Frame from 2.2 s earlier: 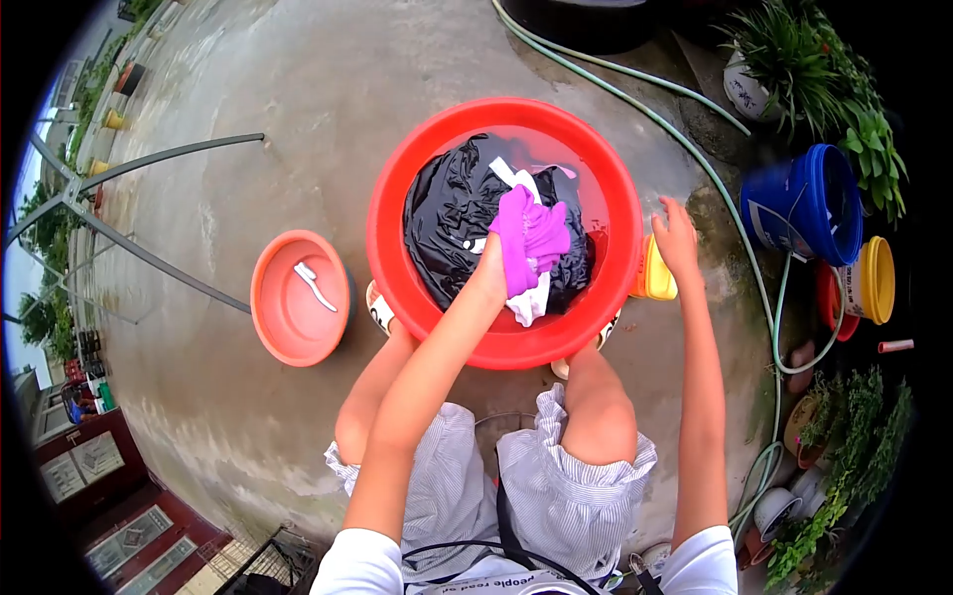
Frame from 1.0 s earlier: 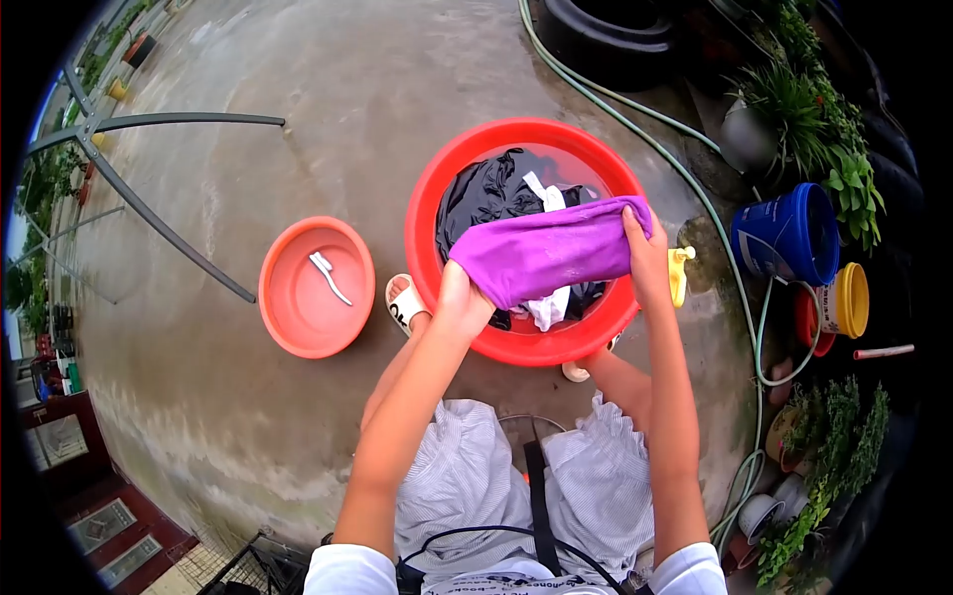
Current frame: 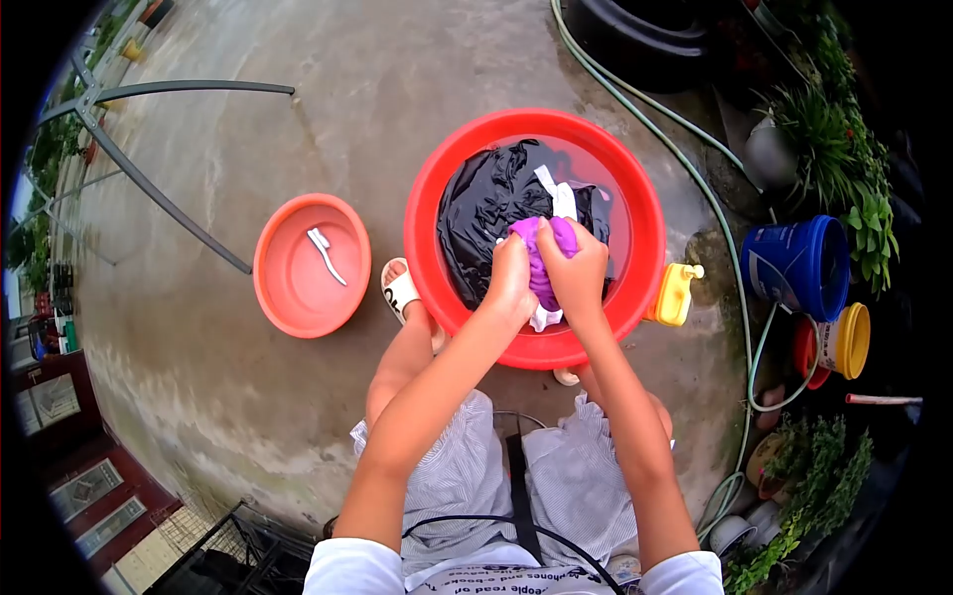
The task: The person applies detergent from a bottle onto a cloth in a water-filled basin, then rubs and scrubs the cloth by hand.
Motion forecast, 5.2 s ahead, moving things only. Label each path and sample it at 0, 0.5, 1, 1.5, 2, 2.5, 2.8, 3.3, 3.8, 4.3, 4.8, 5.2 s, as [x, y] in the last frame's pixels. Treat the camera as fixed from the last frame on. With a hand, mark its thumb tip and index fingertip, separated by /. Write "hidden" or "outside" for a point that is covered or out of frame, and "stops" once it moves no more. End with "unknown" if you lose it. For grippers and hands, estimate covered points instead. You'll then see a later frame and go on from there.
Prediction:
purple and white garment: [541, 260] [543, 232] [554, 227] [541, 229] [530, 231] [534, 242] [561, 248] [536, 231] [532, 233] [518, 246] [525, 239] [531, 242]
left hand: [528, 226]/[544, 225] [533, 202]/[543, 214] [545, 203]/[553, 219] [526, 204]/[538, 212] [514, 195]/[524, 219] [521, 206]/[527, 233] [550, 232]/[566, 249] [438, 187]/[439, 168] [455, 223]/[453, 207] [470, 172]/[483, 202] [514, 191]/[518, 220] [499, 194]/[511, 221]
right hand: [541, 225]/[552, 243] [536, 238]/[546, 251] [547, 232]/[554, 249] [528, 247]/[544, 262] [527, 242]/[541, 266] [523, 251]/[540, 269] [583, 182]/[583, 203] [605, 214]/[607, 184] [600, 231]/[607, 221] [509, 268]/[535, 242] [512, 239]/[536, 259] [510, 224]/[530, 245]

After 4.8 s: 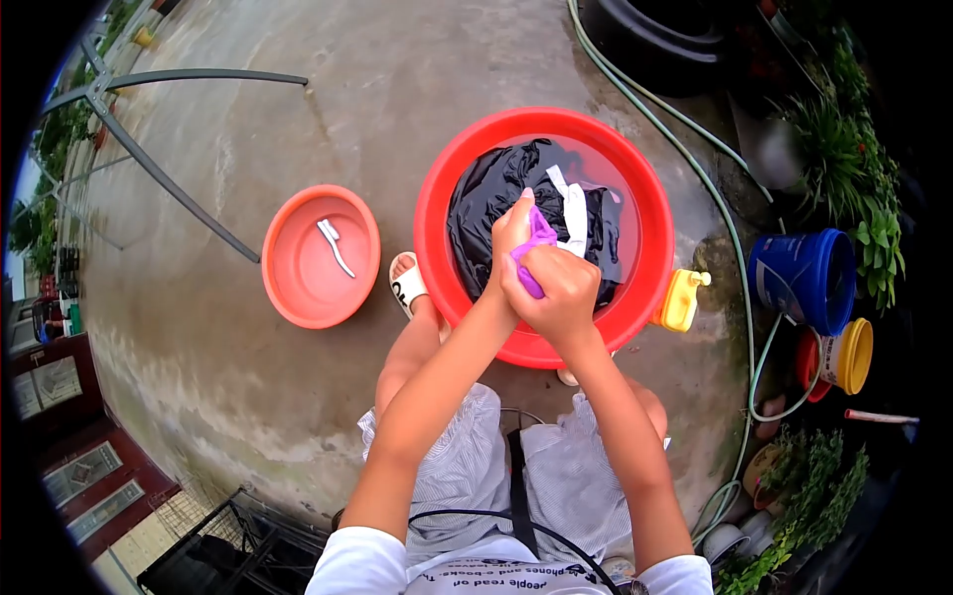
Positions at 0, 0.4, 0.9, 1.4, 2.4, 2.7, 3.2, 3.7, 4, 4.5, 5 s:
purple and white garment: [536, 242] [542, 246] [540, 257] [575, 246] [540, 256] [550, 260] [543, 277] [549, 249] [527, 260] [528, 263] [536, 259]
left hand: [527, 193]/[530, 223] [512, 196]/[523, 224] [521, 201]/[534, 223] [542, 269]/[534, 260] [476, 232]/[480, 205] [492, 263]/[487, 242] [468, 245]/[465, 238] [488, 252]/[472, 251] [487, 213]/[465, 218] [496, 228]/[487, 221] [512, 257]/[494, 263]
right hand: [524, 243]/[546, 263] [522, 228]/[541, 249] [548, 204]/[550, 231] [658, 188]/[634, 186] [594, 281]/[611, 260] [623, 257]/[631, 246] [597, 291]/[600, 283] [640, 226]/[631, 239] [572, 281]/[579, 237] [570, 300]/[578, 274] [592, 253]/[585, 244]

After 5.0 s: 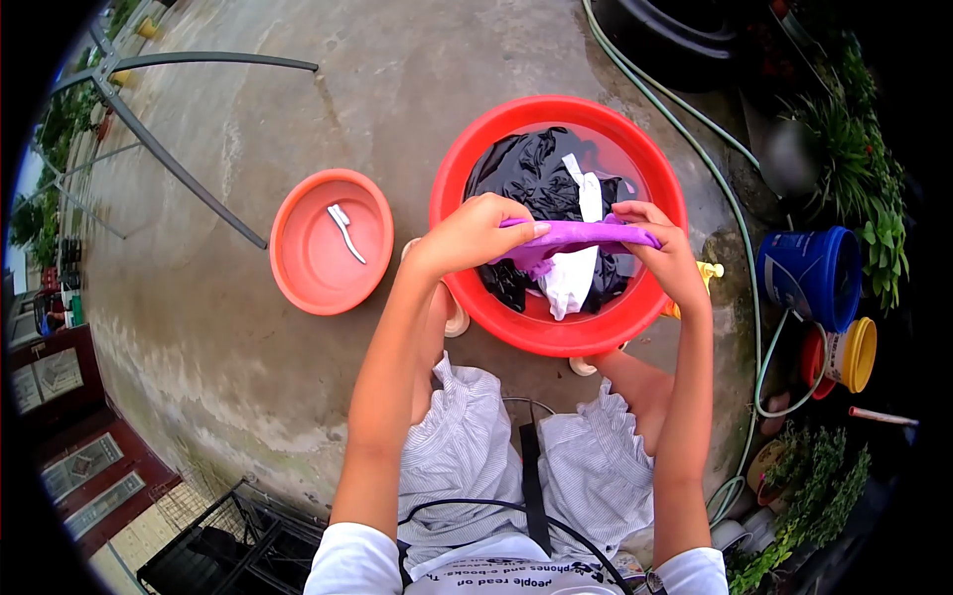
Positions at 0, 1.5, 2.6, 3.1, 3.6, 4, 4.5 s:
purple and white garment: [566, 238] [588, 235] [562, 230] [571, 230] [580, 231] [589, 231] [583, 236]
left hand: [543, 235]/[524, 242] [577, 179]/[584, 215] [546, 163]/[557, 198] [554, 168]/[559, 211] [566, 175]/[576, 211] [573, 183]/[579, 227] [569, 185]/[582, 212]
right hand: [622, 234]/[613, 225] [589, 179]/[595, 214] [559, 195]/[574, 230] [575, 192]/[585, 230] [591, 180]/[596, 220] [600, 170]/[599, 210] [589, 178]/[595, 218]

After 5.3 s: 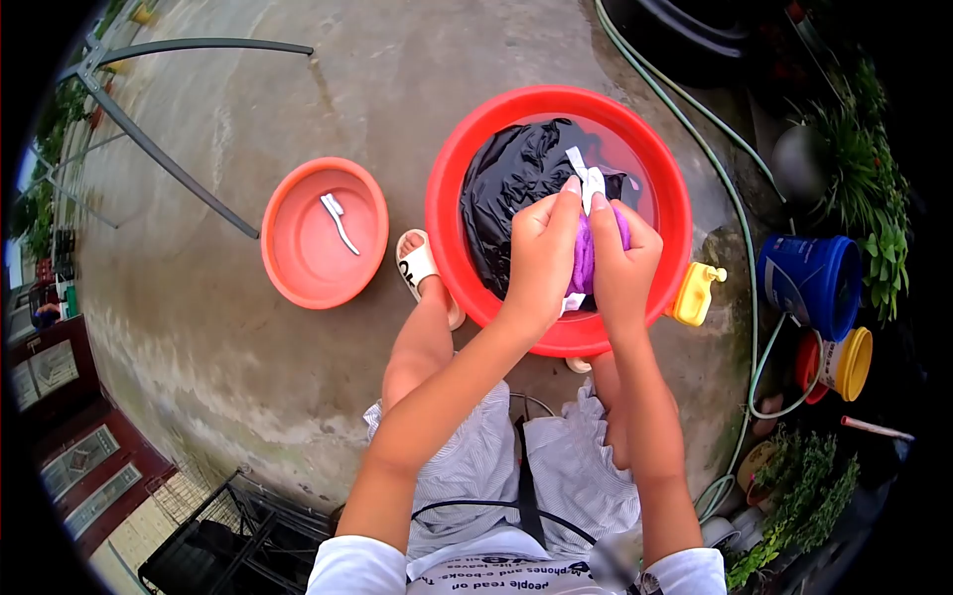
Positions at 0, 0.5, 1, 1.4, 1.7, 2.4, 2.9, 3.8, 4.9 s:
purple and white garment: [584, 254] [601, 254] [606, 267] [548, 238] [590, 256] [549, 234] [563, 250] [603, 249] [581, 246]
left hand: [571, 182]/[579, 224] [594, 204]/[593, 249] [604, 222]/[597, 266] [532, 162]/[533, 208] [586, 198]/[582, 246] [539, 163]/[539, 207] [555, 168]/[558, 214] [596, 194]/[595, 241] [572, 170]/[579, 212]
right hand: [590, 201]/[598, 242] [609, 183]/[608, 225] [613, 189]/[614, 231] [528, 254]/[553, 280] [599, 189]/[599, 231] [544, 239]/[566, 277] [569, 219]/[584, 257] [615, 184]/[616, 229] [589, 200]/[596, 240]

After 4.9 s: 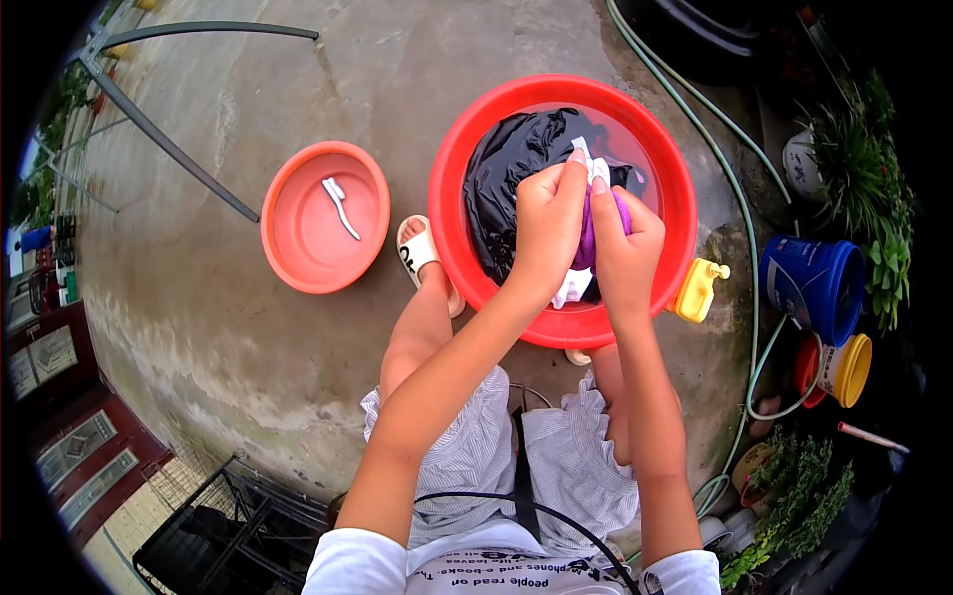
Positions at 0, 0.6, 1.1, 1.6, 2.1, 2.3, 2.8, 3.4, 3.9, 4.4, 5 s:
purple and white garment: [587, 234] [583, 228] [606, 277] [612, 300] [610, 302] [612, 299] [613, 306] [613, 313] [608, 308] [595, 300] [598, 290]
left hand: [579, 155]/[585, 199] [570, 141]/[583, 180] [479, 256]/[470, 228] [379, 520]/[381, 503] [409, 515]/[409, 496] [397, 519]/[409, 500] [357, 501]/[381, 499] [383, 534]/[381, 521] [361, 501]/[378, 496] [370, 490]/[385, 486] [323, 377]/[341, 369]
right hand: [596, 186]/[602, 228] [572, 193]/[588, 189] [639, 261]/[642, 245] [662, 277]/[667, 266] [658, 279]/[663, 267] [657, 279]/[662, 267] [660, 286]/[666, 269] [656, 293]/[665, 274] [641, 288]/[646, 268] [620, 282]/[625, 263] [621, 275]/[627, 257]

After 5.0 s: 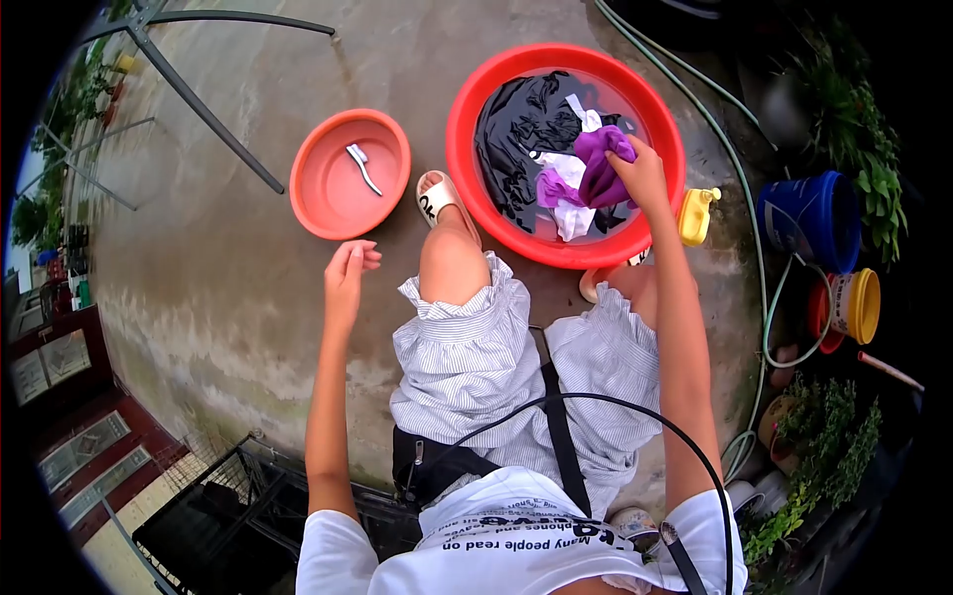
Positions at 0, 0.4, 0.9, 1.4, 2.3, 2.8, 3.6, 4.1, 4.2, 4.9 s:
purple and white garment: [593, 170] [602, 132] [607, 122] [583, 97] [579, 100] [594, 115] [579, 106] [596, 113] [586, 108] [556, 97]
left hand: [356, 246]/[372, 245] [615, 92]/[598, 80] [610, 96]/[604, 100] [578, 67]/[590, 91] [570, 62]/[569, 82] [596, 73]/[597, 97] [569, 60]/[573, 80] [597, 90]/[601, 106] [582, 77]/[583, 97] [544, 62]/[544, 78]
right hand: [609, 152]/[612, 142] [609, 101]/[607, 90] [609, 101]/[611, 95] [560, 100]/[584, 114] [580, 82]/[585, 106] [600, 68]/[599, 92] [581, 67]/[582, 91] [598, 61]/[602, 93] [593, 61]/[595, 93] [550, 82]/[557, 105]

